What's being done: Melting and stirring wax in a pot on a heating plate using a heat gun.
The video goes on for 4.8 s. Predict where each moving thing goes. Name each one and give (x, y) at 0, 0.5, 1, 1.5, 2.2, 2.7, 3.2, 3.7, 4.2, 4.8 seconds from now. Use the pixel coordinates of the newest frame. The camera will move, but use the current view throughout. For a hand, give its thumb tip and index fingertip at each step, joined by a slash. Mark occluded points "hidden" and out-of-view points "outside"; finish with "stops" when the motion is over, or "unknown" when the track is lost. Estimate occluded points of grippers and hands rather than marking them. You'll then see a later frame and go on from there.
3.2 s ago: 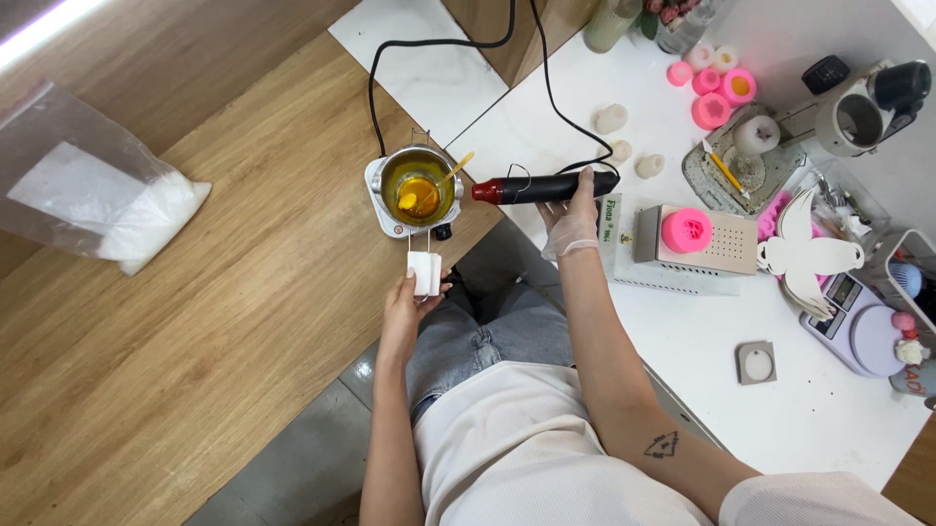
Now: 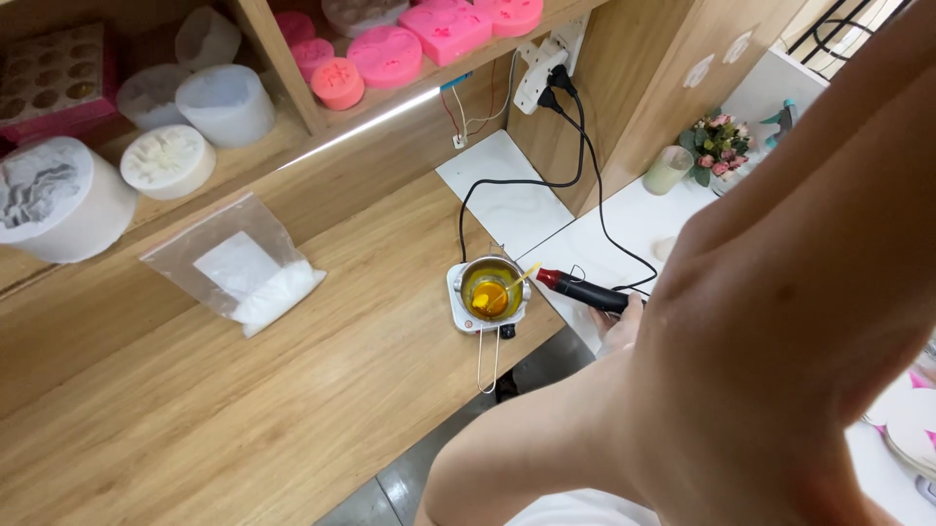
black and red heat gun: (585, 292) (568, 285) (571, 295) (574, 304) (577, 304) (570, 304) (566, 306) stops
small steel melting pot with wire handle: (491, 289) (491, 289) (491, 289) (491, 289) (491, 289) (491, 289) (491, 289) (460, 283) (466, 295) (474, 293)
folded white tissue: hidden hidden hidden (451, 303) (424, 354) (437, 365) (451, 355) (462, 359) (457, 370) (460, 369)
right hand: (629, 320)/(605, 305) (631, 296)/(609, 286) (617, 299)/(595, 294) (615, 296)/(590, 304) (616, 296)/(596, 304) (613, 297)/(590, 306) (608, 294)/(592, 302) stops

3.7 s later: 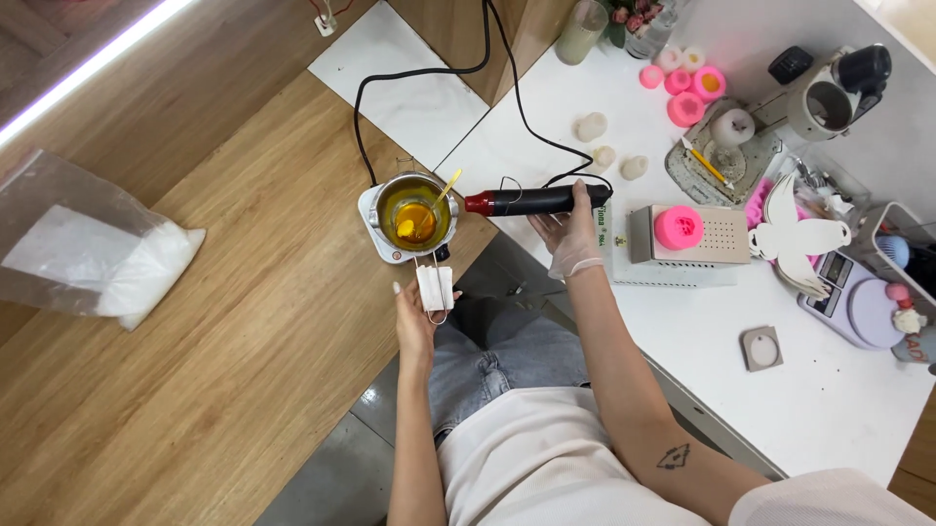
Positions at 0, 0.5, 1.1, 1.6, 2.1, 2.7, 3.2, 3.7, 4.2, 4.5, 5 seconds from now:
small steel melting pot with wire handle: (412, 213) (423, 224) (431, 220) (433, 221) (432, 223) (431, 221) stops
left hand: (398, 287)/(424, 271) (423, 296)/(441, 293) (427, 296)/(444, 294) (426, 297)/(443, 294) (426, 296)/(443, 293) (426, 293)/(445, 293) (426, 290)/(444, 290) (426, 289)/(446, 289) (429, 287)/(448, 286) (428, 288)/(446, 287) (419, 288)/(437, 290)

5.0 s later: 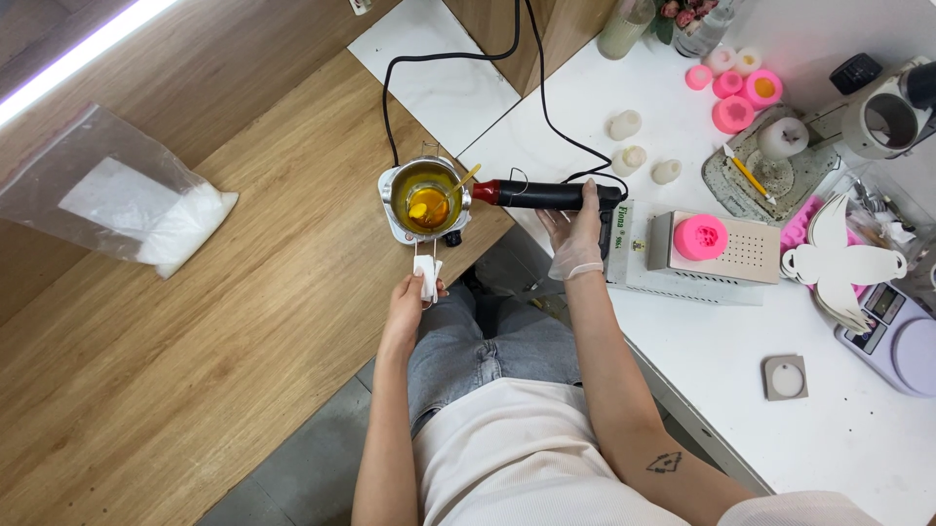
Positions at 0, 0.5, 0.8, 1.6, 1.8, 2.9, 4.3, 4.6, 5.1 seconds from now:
black and red heat gun: (544, 196) (547, 196) (548, 196) (547, 194) (545, 195) (539, 157) (495, 131) (500, 136) (495, 141)
small steel melting pot with wire handle: (426, 197) (426, 197) (428, 195) (429, 195) (429, 196) (434, 196) (444, 201) stops
folded white tissue: (427, 276) (434, 276) (452, 273) (465, 269) (465, 270) (454, 275) stops
left hand: (418, 271)/(436, 274) (423, 269)/(444, 274) (441, 266)/(463, 269) (451, 264)/(472, 263) (453, 264)/(474, 262) (440, 267)/(463, 270) (442, 270)/(459, 277) stops
right hand: (591, 181)/(567, 189) (593, 179)/(577, 185) (592, 180)/(578, 187) (591, 177)/(576, 185) (592, 176)/(578, 183) (582, 146)/(570, 151) (493, 114)/(516, 104) (502, 124)/(521, 109) (495, 134)/(516, 116)

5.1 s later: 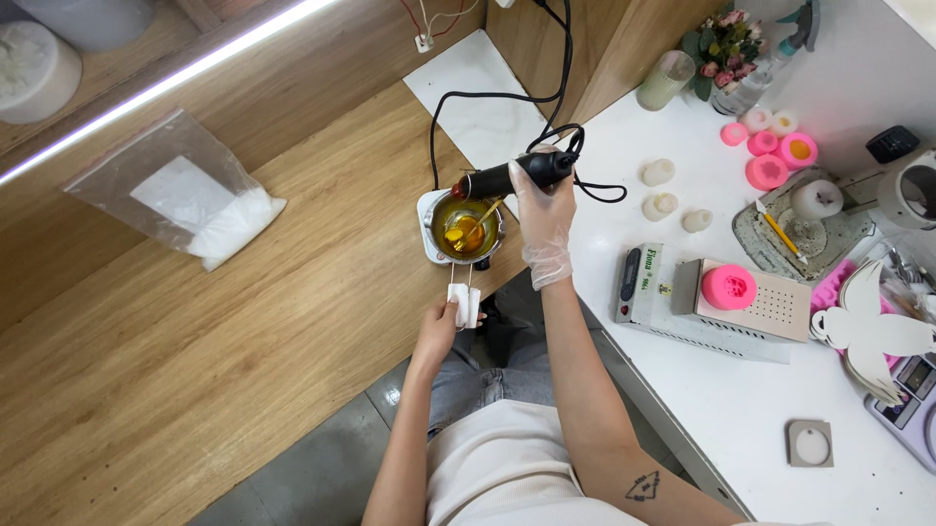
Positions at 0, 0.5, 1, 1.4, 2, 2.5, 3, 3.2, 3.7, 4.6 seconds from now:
folded white tissue: (465, 304) (466, 307) (461, 306) (461, 305) (460, 305) (459, 305) (455, 304) (453, 304) (431, 284) (398, 244)
left hand: (453, 296)/(470, 298) (454, 297)/(470, 303) (451, 296)/(470, 307) (449, 296)/(466, 306) (448, 297)/(464, 305) (448, 298)/(464, 305) (445, 296)/(456, 305) (443, 295)/(455, 304) (419, 276)/(423, 285) (397, 235)/(396, 232)

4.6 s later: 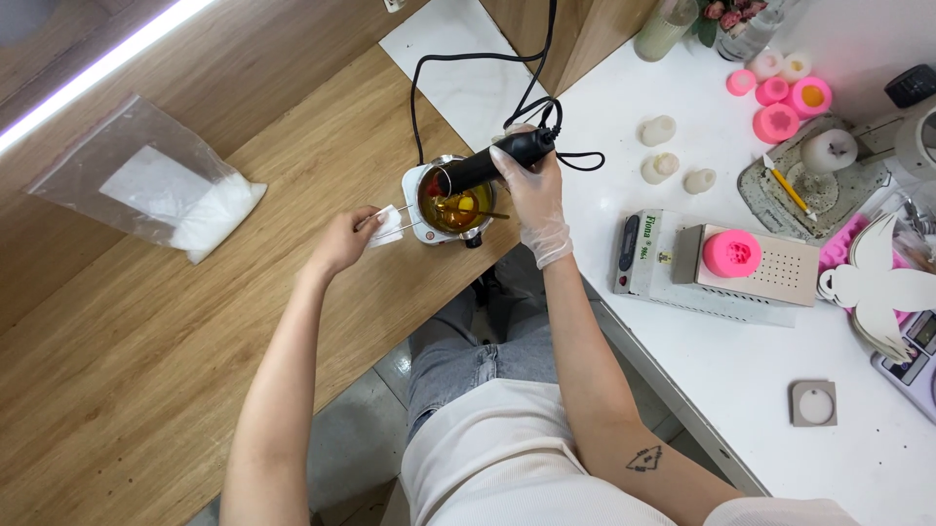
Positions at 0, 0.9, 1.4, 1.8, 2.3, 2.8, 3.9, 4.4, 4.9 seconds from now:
small steel melting pot with wire handle: (455, 199) (451, 192) (453, 182) stops
folded white tissue: (385, 225) (373, 194) (378, 169) (383, 156) (347, 122) (352, 207) (377, 156) (383, 136) (386, 130)
left hand: (382, 216)/(381, 213) (375, 188)/(372, 183) (378, 164)/(376, 161) (385, 148)/(383, 145) (340, 123)/(342, 124) (333, 211)/(348, 205) (370, 155)/(376, 157) (379, 132)/(384, 141) (385, 127)/(388, 135)
right hand: (494, 155)/(508, 137) (496, 155)/(511, 136) (492, 155)/(508, 136) (492, 154)/(507, 135) (496, 153)/(511, 131) (506, 152)/(520, 133) (524, 146)/(536, 137) (523, 143)/(533, 138) (511, 147)/(520, 137)

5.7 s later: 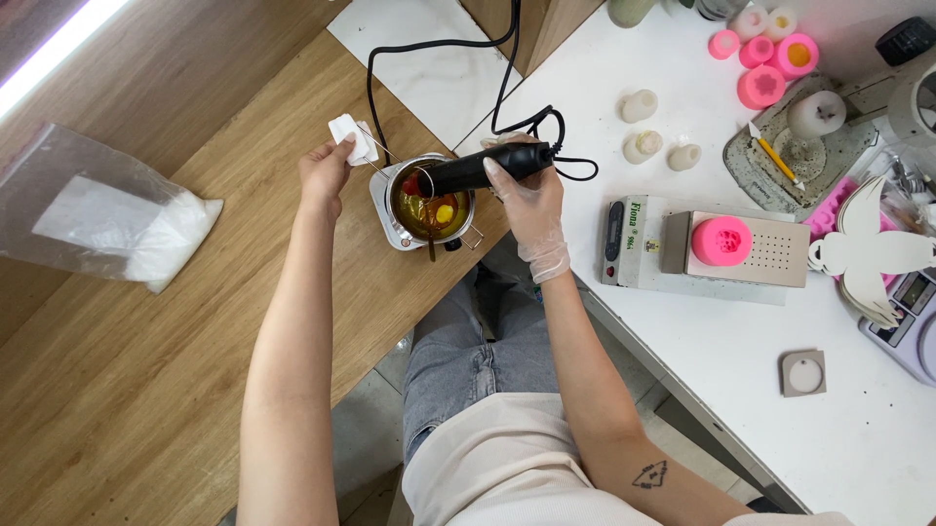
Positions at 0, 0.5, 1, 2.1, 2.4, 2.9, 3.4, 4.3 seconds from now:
black and red heat gun: (480, 169) (477, 169) (487, 166) (469, 179) (457, 182) (441, 182) (440, 173) (441, 182)
small steel melting pot with wire handle: (430, 202) (431, 201) (429, 197) (399, 198) (384, 211) (384, 211) (383, 203) (392, 205)
folded white tissue: (352, 140) (353, 140) (334, 173) (376, 272) (369, 307) (336, 263) (350, 260) (398, 273)
left hand: (349, 137)/(353, 140) (351, 137)/(355, 141) (334, 174)/(335, 177) (374, 277)/(372, 272) (368, 313)/(363, 308) (313, 270)/(323, 266) (329, 256)/(342, 253) (398, 271)/(420, 275)
right hand: (490, 164)/(505, 143) (484, 167)/(499, 141) (493, 165)/(508, 141) (465, 193)/(490, 157) (450, 197)/(476, 159) (429, 201)/(453, 160) (432, 191)/(453, 151) (432, 203)/(452, 157)

